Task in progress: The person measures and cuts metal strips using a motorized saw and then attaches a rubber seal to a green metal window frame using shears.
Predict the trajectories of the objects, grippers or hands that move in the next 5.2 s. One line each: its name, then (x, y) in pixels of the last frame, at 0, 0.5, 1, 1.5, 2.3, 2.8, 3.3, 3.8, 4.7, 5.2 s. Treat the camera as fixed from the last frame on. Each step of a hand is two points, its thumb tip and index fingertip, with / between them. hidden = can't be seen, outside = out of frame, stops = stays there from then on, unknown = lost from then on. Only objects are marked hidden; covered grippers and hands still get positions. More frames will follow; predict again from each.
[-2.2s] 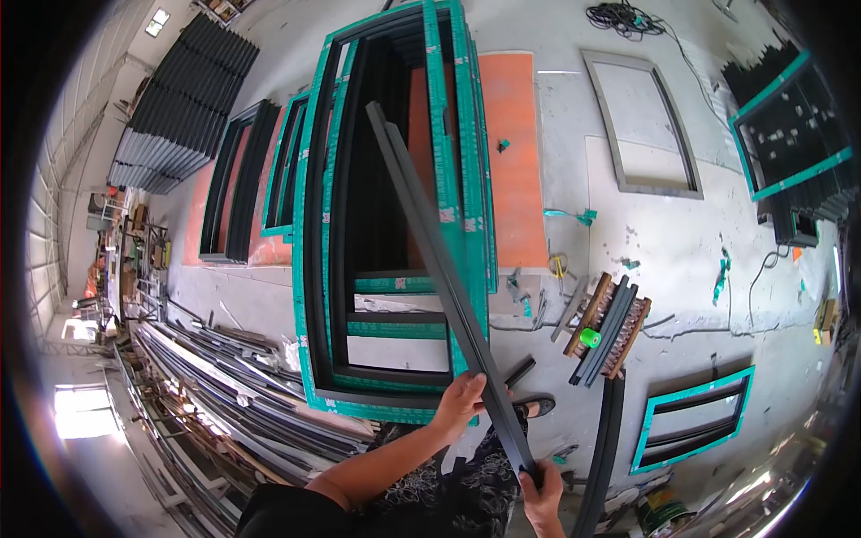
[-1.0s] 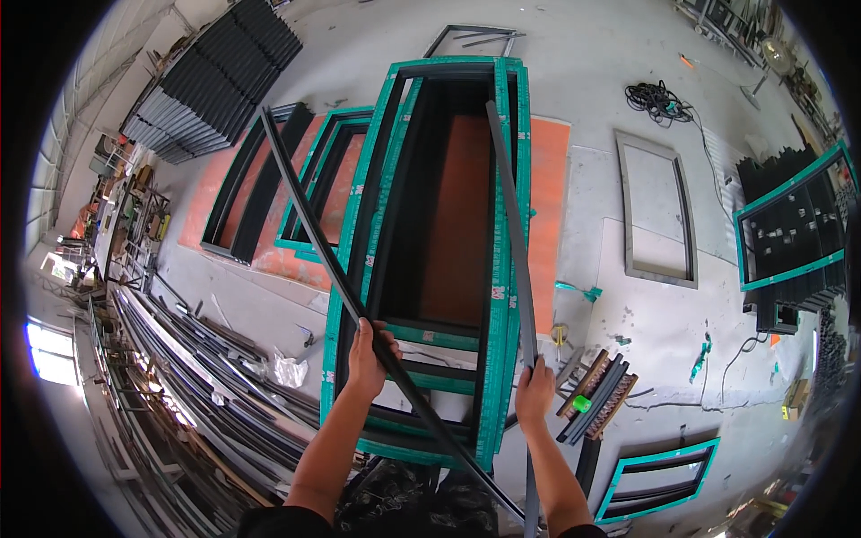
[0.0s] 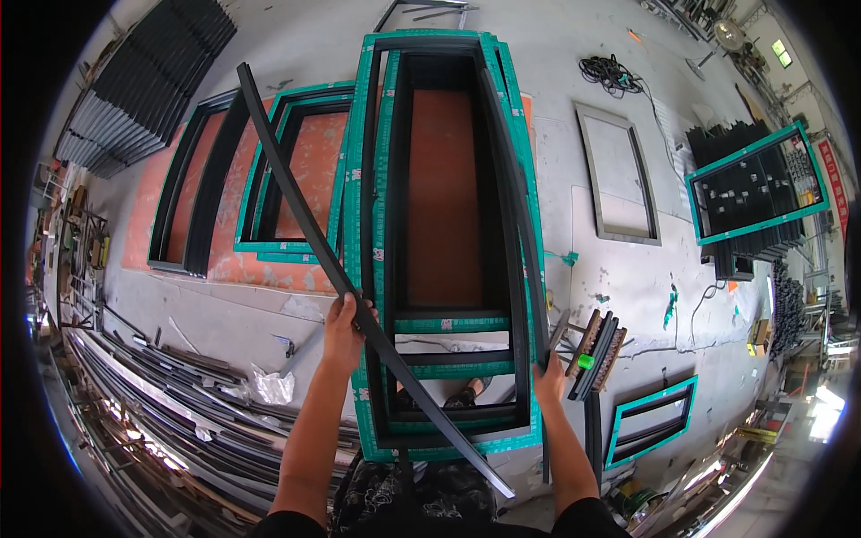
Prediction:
long dark grey metal strip: (344, 293) (396, 202) (402, 255) (387, 260) (377, 284) (393, 259) (375, 219) (369, 224) (372, 257) (370, 270)
left hand: (347, 294)/(359, 291) (388, 172)/(409, 170) (464, 270)/(437, 254) (432, 315)/(422, 293) (387, 333)/(392, 314) (406, 310)/(398, 286) (390, 231)/(377, 222) (385, 227)/(375, 222) (390, 223)/(345, 194) (382, 222)/(347, 193)
right hand: (533, 365)/(552, 351) (469, 415)/(481, 394) (600, 281)/(628, 232) (559, 467)/(573, 460) (474, 489)/(488, 478) (433, 454)/(443, 449) (382, 344)/(391, 347) (378, 337)/(386, 340) (377, 330)/(385, 334) (392, 416)/(398, 422)

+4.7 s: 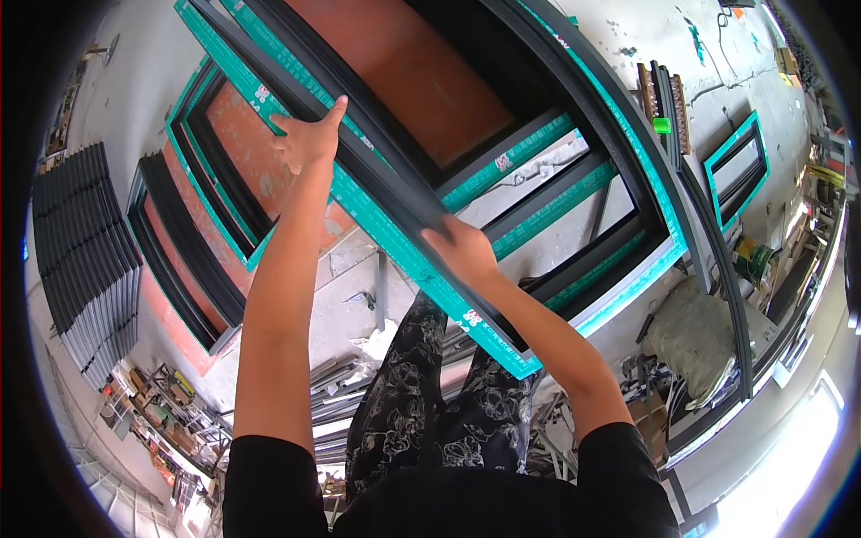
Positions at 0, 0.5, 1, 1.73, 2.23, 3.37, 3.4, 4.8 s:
long dark grey metal strip: (357, 155) (359, 169) (350, 179) (336, 164) (331, 171) (323, 174) (324, 175) (304, 153)
long dark grey metal strip: (622, 94) (622, 94) (622, 94) (622, 94) (622, 94) (622, 94) (622, 94) (497, 58)
left hand: (345, 102)/(271, 123) (335, 110)/(271, 120) (324, 113)/(266, 121) (329, 110)/(269, 120) (328, 118)/(267, 121) (323, 125)/(269, 124) (323, 125)/(269, 125) (423, 47)/(407, 44)
right hand: (429, 231)/(442, 226) (515, 312)/(524, 311) (504, 319)/(508, 318) (506, 321)/(506, 313) (507, 324)/(506, 316) (502, 335)/(505, 327) (502, 335)/(505, 328) (612, 228)/(631, 216)

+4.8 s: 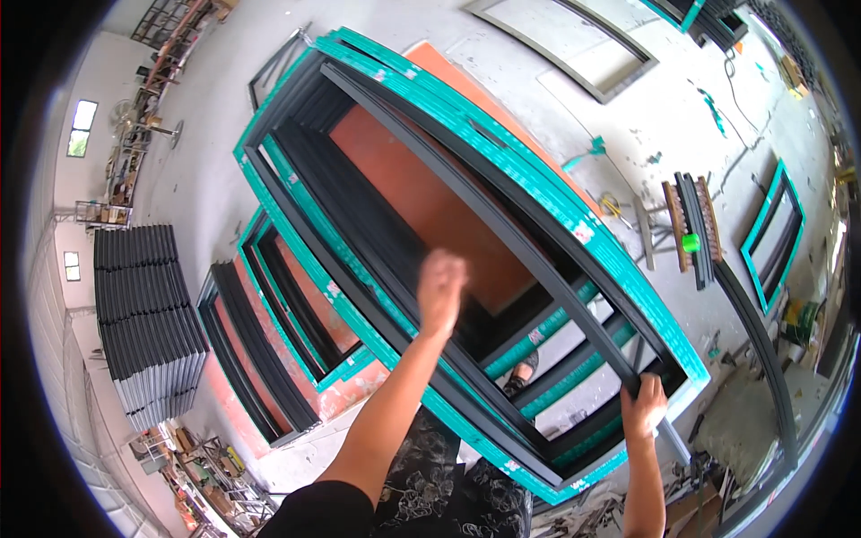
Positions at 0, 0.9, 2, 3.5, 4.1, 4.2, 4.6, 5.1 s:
long dark grey metal strip: (525, 249) (483, 186) (514, 253) (562, 275) (530, 356) (575, 390) (603, 424) (546, 376)
left hand: (458, 266)/(446, 253) (434, 144)/(452, 152) (399, 130)/(413, 138) (607, 281)/(635, 266) (613, 288)/(637, 270) (596, 346)/(608, 333) (469, 427)/(467, 404) (473, 420)/(469, 395)
right hand: (625, 390)/(641, 380) (588, 318)/(601, 306) (651, 375)/(639, 372) (643, 350)/(635, 349) (600, 425)/(590, 421) (623, 447)/(612, 446) (647, 480)/(637, 479) (608, 478)/(594, 474)

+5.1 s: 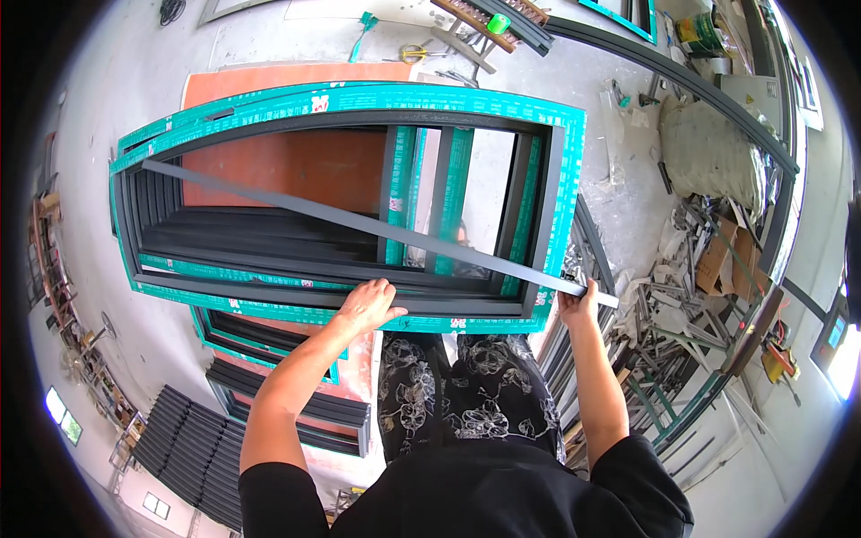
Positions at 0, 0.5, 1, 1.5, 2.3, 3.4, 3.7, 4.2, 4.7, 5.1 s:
long dark grey metal strip: (309, 297) (309, 297) (309, 297) (309, 297) (301, 277) (407, 125) (439, 181) (398, 232) (546, 263) (659, 302)
long dark grey metal strip: (397, 234) (340, 231) (362, 156) (318, 168) (318, 168) (407, 186) (409, 226) (398, 290) (590, 327) (685, 338)
left hand: (404, 313)/(387, 296) (386, 318)/(377, 298) (379, 316)/(371, 296) (349, 313)/(338, 289) (342, 287)/(328, 277) (389, 158)/(394, 172) (372, 173)/(389, 185) (366, 261)/(415, 233) (635, 271)/(618, 286) (705, 353)/(694, 353)
right hand: (591, 276)/(575, 281) (604, 285)/(589, 289) (606, 298)/(591, 300) (583, 320)/(568, 330) (460, 295)/(479, 280) (570, 295)/(588, 273) (590, 330)/(605, 313) (554, 423)/(568, 404) (567, 435)/(591, 422) (630, 411)/(636, 409)

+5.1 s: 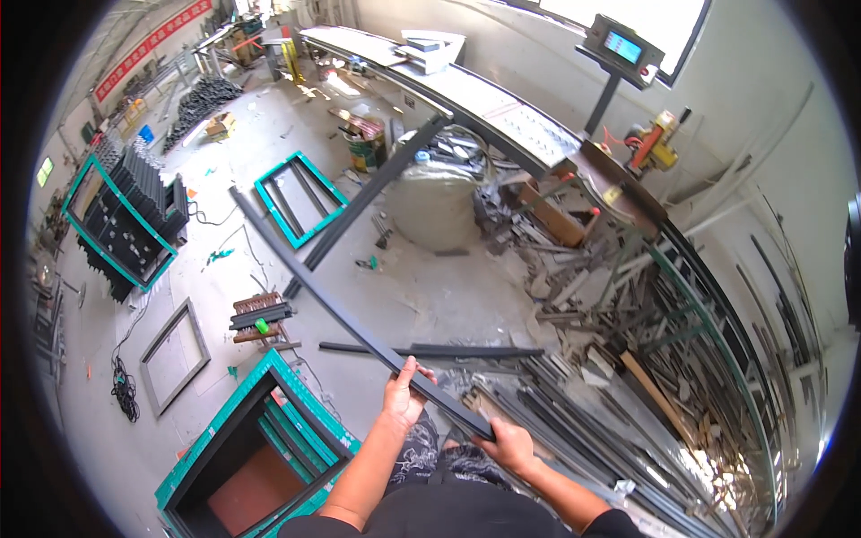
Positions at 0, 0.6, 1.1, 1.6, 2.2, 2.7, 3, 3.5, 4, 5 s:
long dark grey metal strip: (401, 366) (451, 224) (518, 173) (518, 128) (522, 122) (538, 144) (539, 138) stops
long dark grey metal strip: (398, 370) (446, 224) (516, 168) (516, 127) (525, 111) (537, 143) stops
left hand: (410, 358)/(415, 366) (464, 225)/(469, 235) (539, 185)/(537, 191) (519, 127)/(521, 132) (543, 116)/(537, 105) (550, 153)/(555, 150) (552, 151)/(555, 148) (558, 156)/(559, 152) stops
right hand: (474, 441)/(491, 431) (497, 343)/(514, 341) (541, 224)/(553, 222) (591, 207)/(603, 206) (566, 152)/(575, 150) (597, 174)/(602, 180) (613, 188)/(618, 194) (628, 81)/(631, 76) (629, 63)/(632, 58) (620, 64)/(622, 51)

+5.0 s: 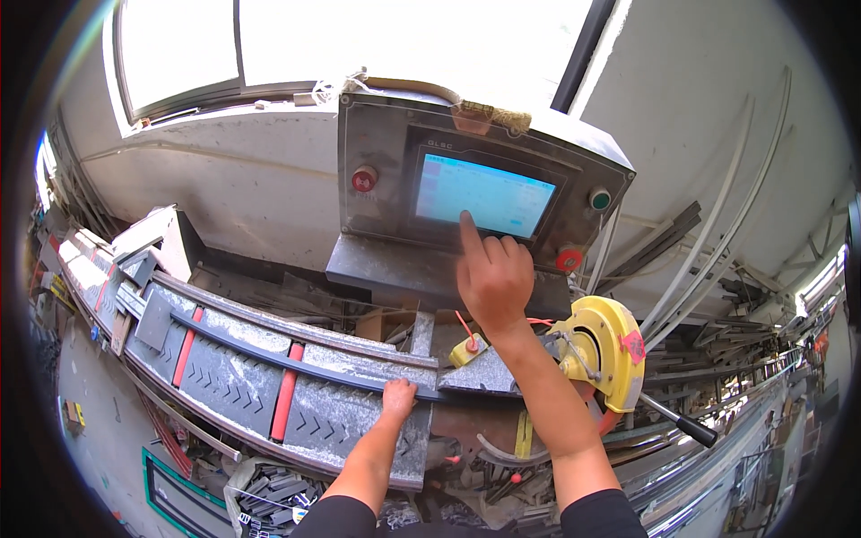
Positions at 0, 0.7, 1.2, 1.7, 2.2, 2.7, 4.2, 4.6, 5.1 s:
right hand: (471, 253)/(468, 212) (459, 240)/(455, 197) (467, 252)/(463, 219) (466, 247)/(466, 215) (504, 267)/(497, 234) (510, 260)/(511, 236) (524, 410)/(521, 393) (481, 486)/(475, 478) (486, 481)/(478, 473)

